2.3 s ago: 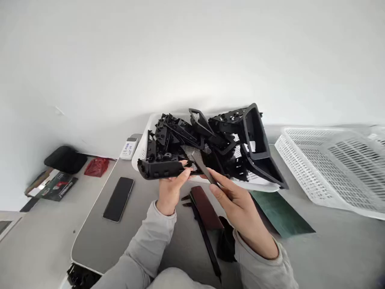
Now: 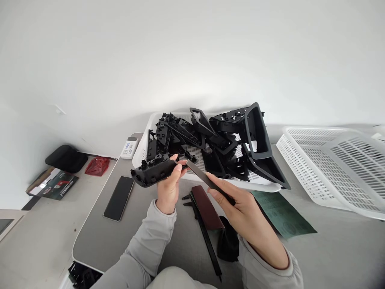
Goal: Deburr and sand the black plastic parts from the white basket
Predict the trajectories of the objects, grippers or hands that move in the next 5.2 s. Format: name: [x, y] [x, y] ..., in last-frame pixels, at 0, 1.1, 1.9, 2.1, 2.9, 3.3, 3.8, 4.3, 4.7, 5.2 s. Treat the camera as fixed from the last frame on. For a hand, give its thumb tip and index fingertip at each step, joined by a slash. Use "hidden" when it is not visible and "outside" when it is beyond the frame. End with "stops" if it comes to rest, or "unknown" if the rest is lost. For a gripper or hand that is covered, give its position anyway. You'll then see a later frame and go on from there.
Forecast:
black plastic trim panel: [159, 170] [168, 173] [158, 172] [158, 172] [165, 171] [172, 171] [162, 173] [152, 179] [155, 177] [174, 170]
flat metal file with yellow handle: [215, 187] [216, 176] [223, 194] [225, 194] [222, 176] [213, 178] [214, 180] [220, 192] [224, 192] [211, 176]
left hand: [179, 163]/[177, 155] [198, 177]/[197, 165] [189, 173]/[189, 159] [189, 172]/[188, 159] [190, 172]/[190, 165] [198, 177]/[195, 175] [187, 168]/[195, 167] [181, 170]/[186, 156] [181, 168]/[191, 161] [192, 173]/[197, 178]
right hand: [211, 188]/[204, 172] [215, 179]/[209, 165] [216, 192]/[207, 178] [217, 191]/[208, 177] [221, 183]/[217, 164] [211, 183]/[204, 172] [211, 183]/[205, 168] [213, 191]/[203, 176] [215, 190]/[206, 175] [211, 180]/[202, 168]

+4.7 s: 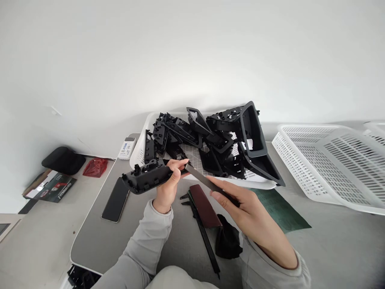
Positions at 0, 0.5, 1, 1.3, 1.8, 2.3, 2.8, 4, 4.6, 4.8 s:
black plastic trim panel: [152, 177] [170, 170] [171, 170] [176, 165] [167, 153] [163, 152] [175, 154] [181, 155] [174, 151] [167, 149]
flat metal file with yellow handle: [220, 191] [207, 176] [208, 176] [211, 171] [214, 180] [219, 193] [214, 176] [209, 176] [209, 180] [210, 190]
left hand: [177, 168]/[187, 161] [188, 173]/[193, 178] [186, 175]/[186, 183] [199, 180]/[194, 174] [182, 163]/[182, 165] [179, 162]/[180, 164] [181, 162]/[185, 167] [194, 173]/[187, 169] [180, 167]/[179, 163] [179, 167]/[177, 162]
right hand: [212, 190]/[203, 175] [207, 180]/[198, 167] [208, 180]/[199, 167] [211, 178]/[205, 164] [210, 183]/[205, 165] [214, 191]/[203, 177] [214, 181]/[208, 161] [205, 179]/[200, 169] [209, 185]/[202, 166] [206, 191]/[196, 174]

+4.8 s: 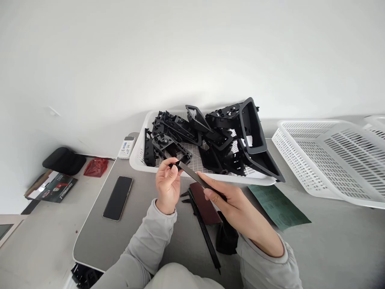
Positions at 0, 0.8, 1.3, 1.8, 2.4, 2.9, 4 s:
black plastic trim panel: [166, 147] [168, 149] [189, 148] [184, 146] [170, 149] [176, 147] [192, 154]
flat metal file with yellow handle: [209, 187] [216, 187] [208, 174] [207, 176] [223, 190] [225, 180] [204, 174]
left hand: [178, 165]/[176, 161] [183, 168]/[177, 163] [196, 177]/[183, 176] [192, 171]/[187, 168] [176, 165]/[180, 165] [171, 163]/[178, 165] [188, 170]/[179, 169]
right hand: [206, 189]/[195, 172] [212, 188]/[202, 172] [208, 179]/[199, 167] [207, 179]/[197, 168] [215, 187]/[206, 175] [220, 183]/[214, 168] [202, 178]/[195, 167]

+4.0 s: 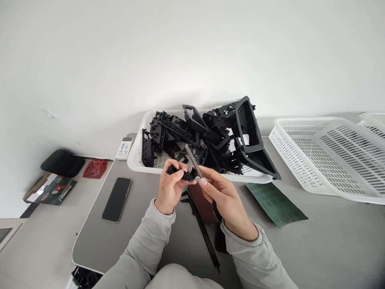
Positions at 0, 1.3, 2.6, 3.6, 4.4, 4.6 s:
black plastic trim panel: [188, 154] [211, 149] [174, 139] [186, 141] [204, 153] [202, 154]
flat metal file with yellow handle: [200, 173] [208, 169] [208, 186] [214, 175] [205, 176] [204, 179]
left hand: [184, 169]/[176, 169] [195, 175]/[181, 167] [171, 162]/[164, 164] [179, 166]/[165, 167] [183, 166]/[171, 154] [180, 167]/[168, 153]
right hand: [198, 178]/[192, 166] [206, 174]/[202, 161] [201, 187]/[190, 172] [211, 178]/[204, 164] [202, 179]/[196, 165] [200, 180]/[193, 167]

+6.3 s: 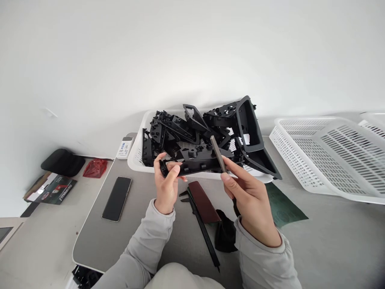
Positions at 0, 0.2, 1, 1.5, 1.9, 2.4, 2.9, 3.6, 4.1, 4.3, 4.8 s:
black plastic trim panel: [196, 157] [195, 157] [194, 155] [192, 155] [188, 152] [182, 150] [186, 156] [177, 161] [165, 162] [161, 161] [161, 163]
flat metal file with yellow handle: [224, 168] [222, 168] [215, 169] [209, 174] [209, 179] [218, 189] [219, 175] [211, 174] [210, 178] [214, 188] [215, 188]
left hand: [178, 165]/[165, 155] [172, 162]/[162, 151] [178, 161]/[178, 159] [188, 171]/[181, 163] [181, 167]/[177, 161] [176, 167]/[178, 159] [174, 163]/[175, 160] [185, 166]/[186, 164] [179, 166]/[181, 160] [175, 165]/[172, 152] [176, 165]/[174, 155]
right hand: [221, 173]/[218, 157] [221, 172]/[217, 158] [213, 173]/[210, 159] [207, 176]/[200, 164] [206, 181]/[197, 167] [211, 187]/[199, 175] [218, 179]/[211, 163] [211, 177]/[203, 162] [207, 181]/[200, 164] [208, 186]/[198, 172] [210, 187]/[198, 174]

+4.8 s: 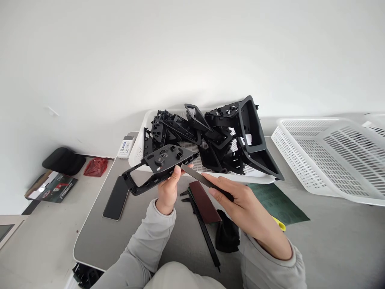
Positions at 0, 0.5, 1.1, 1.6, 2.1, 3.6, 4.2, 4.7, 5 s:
black plastic trim panel: [163, 162] [174, 162] [169, 162] [154, 169] [154, 168] [171, 160] [155, 158] [154, 157] [161, 154]
flat metal file with yellow handle: [217, 189] [216, 173] [209, 177] [213, 187] [216, 185] [203, 179] [217, 180] [218, 188] [219, 181]
left hand: [178, 165]/[176, 154] [187, 169]/[189, 168] [193, 170]/[193, 170] [183, 168]/[179, 161] [182, 167]/[180, 160] [186, 163]/[184, 168] [179, 162]/[175, 157] [177, 163]/[175, 156] [178, 162]/[174, 160]
right hand: [212, 187]/[200, 174] [215, 177]/[207, 160] [204, 180]/[197, 163] [208, 186]/[199, 169] [212, 183]/[203, 168] [202, 182]/[193, 173] [211, 182]/[204, 167] [213, 187]/[202, 174] [213, 184]/[204, 170]

